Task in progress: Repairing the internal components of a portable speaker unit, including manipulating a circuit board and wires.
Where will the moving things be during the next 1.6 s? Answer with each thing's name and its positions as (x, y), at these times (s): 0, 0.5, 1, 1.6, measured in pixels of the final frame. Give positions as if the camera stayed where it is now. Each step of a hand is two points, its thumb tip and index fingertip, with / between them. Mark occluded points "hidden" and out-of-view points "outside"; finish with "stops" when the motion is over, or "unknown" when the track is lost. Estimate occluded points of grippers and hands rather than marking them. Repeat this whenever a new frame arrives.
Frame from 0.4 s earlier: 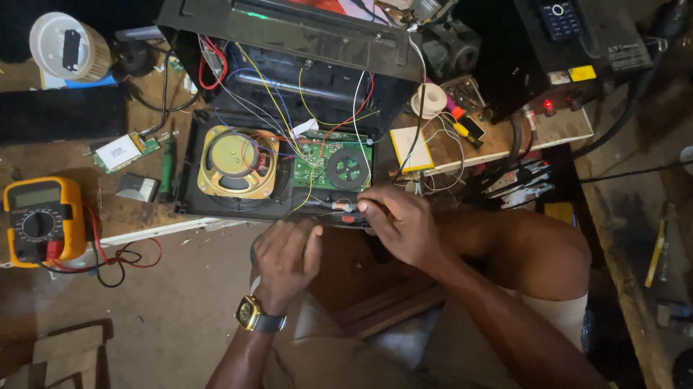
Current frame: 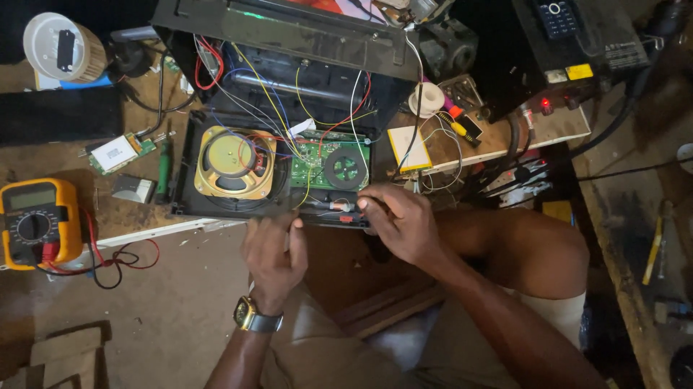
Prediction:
thin silver wire: (329, 213) (330, 210) (312, 198) hidden
left hand: (294, 222)/(299, 219) (309, 226)/(316, 214) (289, 215)/(296, 203) (295, 214)/(298, 202)
right hand: (362, 198)/(358, 192) (356, 204)/(351, 199) (329, 239)/(320, 215) (336, 231)/(326, 209)

